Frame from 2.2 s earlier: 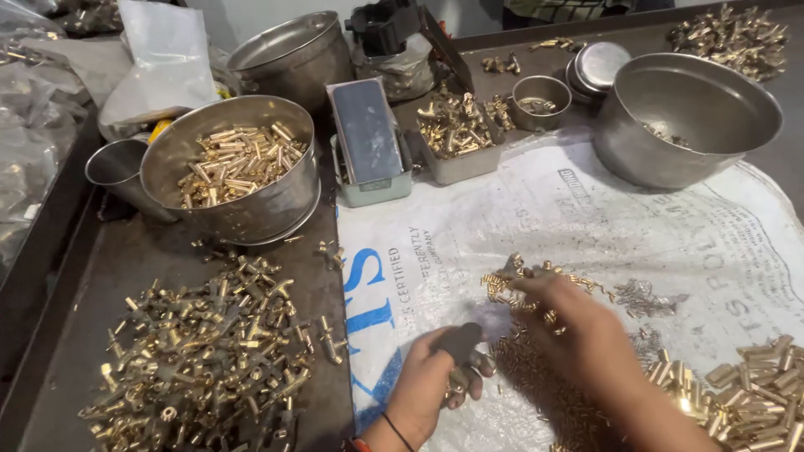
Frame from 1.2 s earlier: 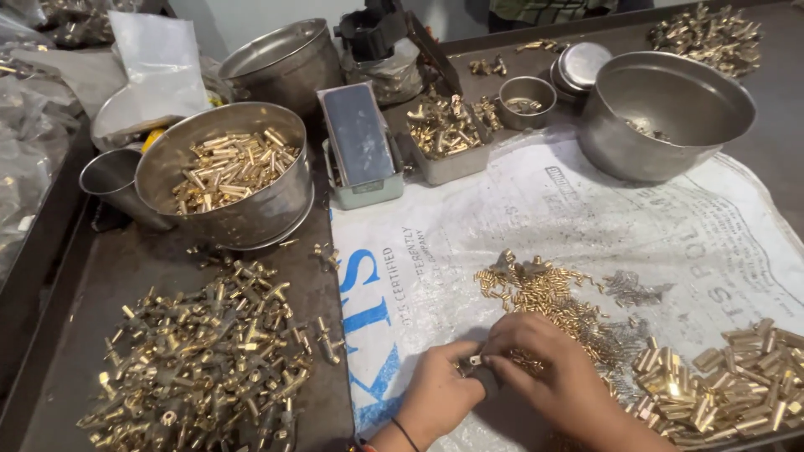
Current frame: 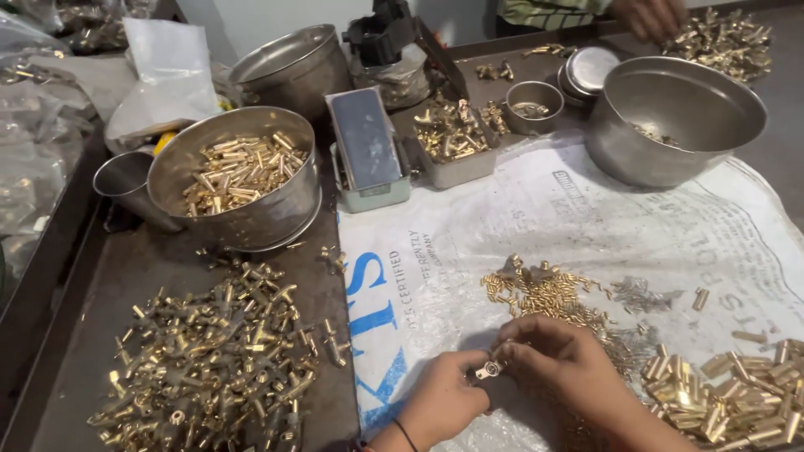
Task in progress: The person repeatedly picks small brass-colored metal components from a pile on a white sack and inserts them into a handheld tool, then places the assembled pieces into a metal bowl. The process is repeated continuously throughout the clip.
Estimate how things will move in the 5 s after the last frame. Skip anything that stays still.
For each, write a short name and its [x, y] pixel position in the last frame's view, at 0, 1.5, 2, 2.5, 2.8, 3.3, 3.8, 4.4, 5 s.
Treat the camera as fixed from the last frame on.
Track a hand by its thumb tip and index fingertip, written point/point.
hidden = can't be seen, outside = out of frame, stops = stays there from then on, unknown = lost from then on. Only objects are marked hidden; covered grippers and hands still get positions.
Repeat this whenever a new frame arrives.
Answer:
handful of brass valve fittings: [487, 372] [457, 375] [448, 378] [448, 383] [456, 386] [463, 393] [470, 390] [464, 397] [461, 394]
brass valve fitting: [541, 272] [541, 272] [541, 272] [541, 272] [541, 272] [532, 273] [475, 365] stops
left hand: [493, 392]/[500, 374] [456, 321]/[479, 360] [443, 336]/[468, 349] [453, 323]/[469, 348] [463, 337]/[480, 366] [480, 362]/[491, 358] [494, 381]/[499, 363] [490, 385]/[488, 373] [487, 386]/[483, 358]
right hand: [513, 351]/[502, 340] [501, 303]/[499, 296] [478, 355]/[477, 347] [475, 360]/[475, 345] [485, 365]/[488, 356] [531, 284]/[527, 266] [619, 306]/[611, 291] [577, 313]/[571, 302] [527, 345]/[518, 331]

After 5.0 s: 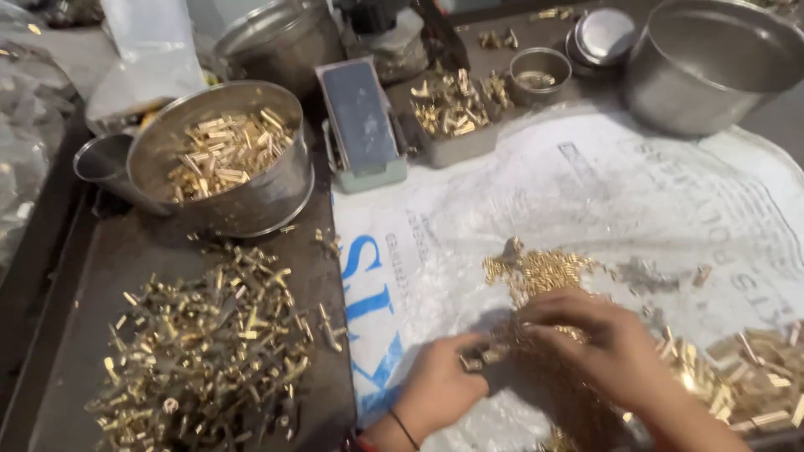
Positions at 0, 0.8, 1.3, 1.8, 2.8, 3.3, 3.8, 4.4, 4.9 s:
brass valve fitting: [482, 355] [475, 334] [480, 333] [491, 353] [479, 358] hidden hidden hidden hidden
left hand: [495, 376]/[490, 346] [487, 346]/[496, 330] [484, 346]/[501, 331] [506, 370]/[515, 357] [492, 382]/[510, 361] [490, 355]/[508, 370] [469, 318]/[487, 339] [476, 332]/[493, 349] [469, 325]/[488, 350]
right hand: [537, 335]/[528, 319] [687, 280]/[682, 263] [756, 347]/[756, 338] [729, 327]/[738, 324] [501, 351]/[512, 337] [508, 365]/[499, 345] [521, 274]/[516, 268] [541, 297]/[534, 281] [519, 296]/[524, 288]

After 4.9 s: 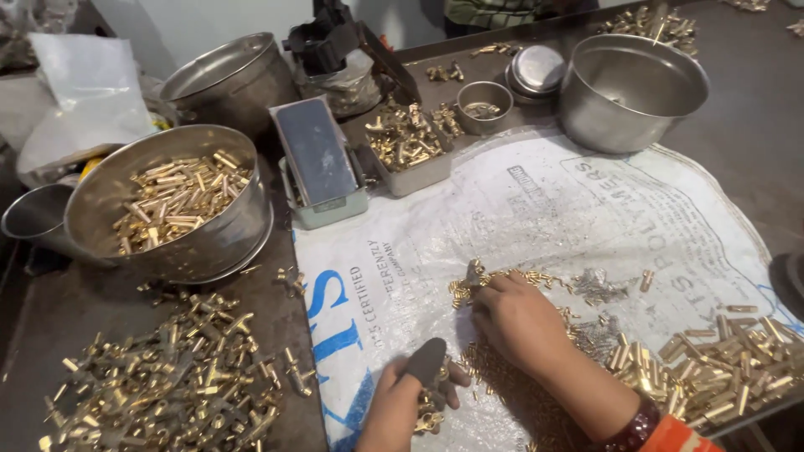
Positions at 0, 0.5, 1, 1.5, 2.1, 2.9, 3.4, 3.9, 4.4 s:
brass valve fitting: [475, 272] [475, 272] [475, 272] [475, 272] [475, 272] [475, 272] [474, 273] [465, 293] [436, 358]
left hand: [433, 352]/[454, 375] [418, 336]/[440, 359] [416, 336]/[435, 355] [414, 340]/[435, 356] [425, 352]/[437, 357] [429, 351]/[452, 358] [429, 355]/[436, 374] [452, 370]/[449, 360] [459, 372]/[454, 334]
right hand: [479, 317]/[483, 308] [465, 343]/[462, 330] [448, 374]/[450, 357] [454, 370]/[449, 354] [455, 389]/[451, 366] [498, 295]/[498, 285] [497, 279]/[494, 271] [484, 295]/[479, 279] [469, 336]/[464, 308]

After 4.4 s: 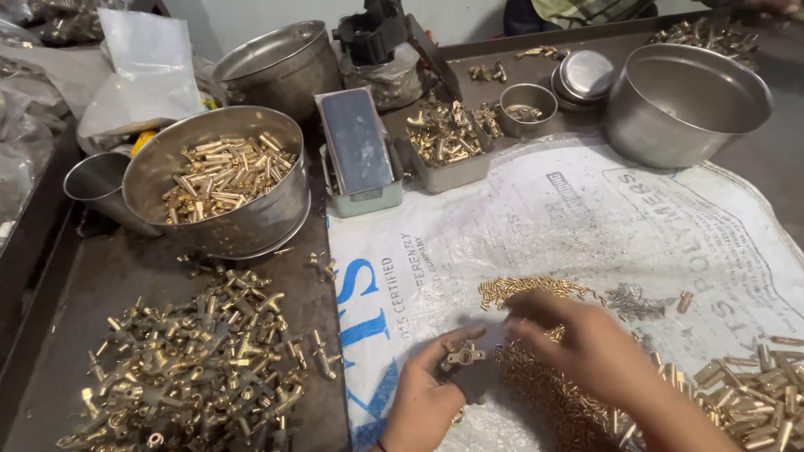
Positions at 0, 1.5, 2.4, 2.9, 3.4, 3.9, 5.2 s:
handful of brass valve fittings: [456, 409] [459, 415] [456, 418] [455, 421] [454, 416] [457, 419] [461, 428]
brass valve fitting: [462, 357] [467, 366] [459, 367] [459, 370] [453, 361] [461, 363] [469, 378]
left hand: [486, 373]/[484, 334] [485, 374]/[492, 364] [477, 379]/[492, 374] [494, 382]/[495, 379] [478, 374]/[484, 363] [481, 375]/[492, 356] [491, 397]/[502, 379]
right hand: [500, 338]/[496, 309] [644, 305]/[639, 293] [637, 309]/[639, 301] [545, 342]/[532, 321] [523, 370]/[516, 355] [517, 371]/[508, 349] [496, 377]/[495, 365]

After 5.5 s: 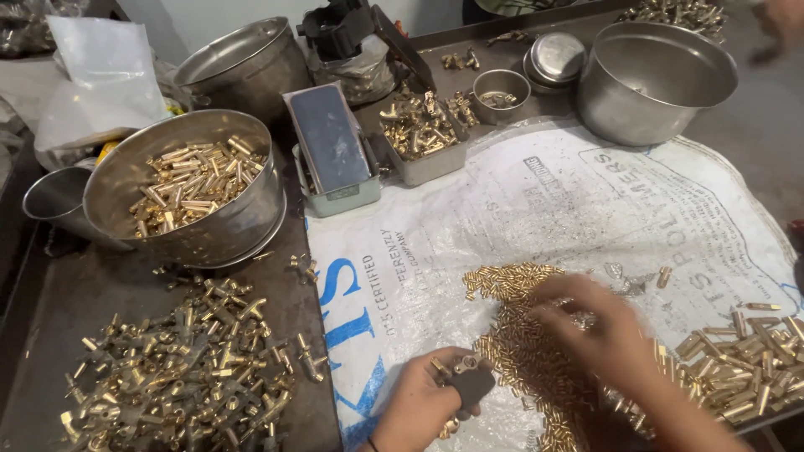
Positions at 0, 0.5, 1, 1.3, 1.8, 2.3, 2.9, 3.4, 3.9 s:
handful of brass valve fittings: [448, 423] [445, 420] [450, 425] [458, 418] [452, 429] [445, 400] [440, 395] [440, 406] hidden
brass valve fitting: [460, 367] [456, 359] [469, 369] [477, 380] hidden hidden hidden hidden hidden
brass sleeve: [663, 276] [667, 275] [512, 336] [488, 366] hidden hidden hidden hidden hidden
left hand: [470, 384]/[481, 362] [473, 373]/[479, 360] [474, 395]/[486, 367] [493, 402]/[496, 376] [473, 370]/[487, 377] [440, 336]/[462, 360] [429, 329]/[449, 345] [448, 343]/[463, 362] [199, 355]/[185, 330]
right hand: [535, 317]/[531, 301] [661, 287]/[681, 284] [534, 331]/[521, 319] [501, 361]/[486, 351] [492, 389]/[475, 345] [480, 311]/[464, 296] [465, 370]/[461, 352] [477, 382]/[478, 368] [549, 381]/[550, 374]

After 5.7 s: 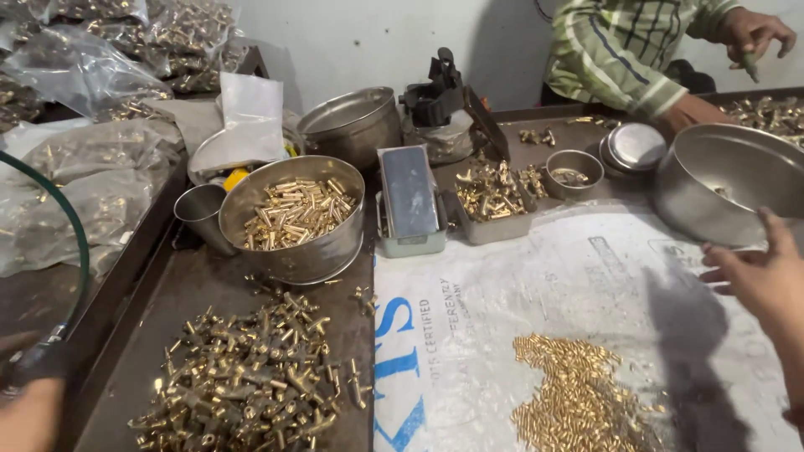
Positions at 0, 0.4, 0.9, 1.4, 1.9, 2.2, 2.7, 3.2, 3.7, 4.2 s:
wide steel bowl: [735, 183] [730, 192] [757, 208] [687, 213] [759, 195] [728, 192] [717, 185] stops
batch of brass valve fittings: [724, 193] [721, 210] [725, 227] [686, 230] [600, 293] [601, 297] [601, 302] [571, 299] [546, 321] [536, 315]
left hand: [91, 361]/[70, 343] [406, 368]/[413, 326] [589, 290]/[591, 277] [547, 254]/[570, 257] [540, 248]/[566, 253] [541, 252]/[568, 259] [548, 257]/[565, 257] [531, 263]/[549, 269] [491, 347]/[500, 334] [526, 421]/[514, 365]
right hand: [715, 251]/[763, 217] [737, 260]/[737, 272] [713, 277]/[700, 276] [698, 277]/[705, 266] [731, 261]/[739, 250] [718, 250]/[695, 259] [741, 269]/[719, 266] [620, 275]/[588, 268] [610, 358]/[602, 334] [573, 364]/[568, 337]

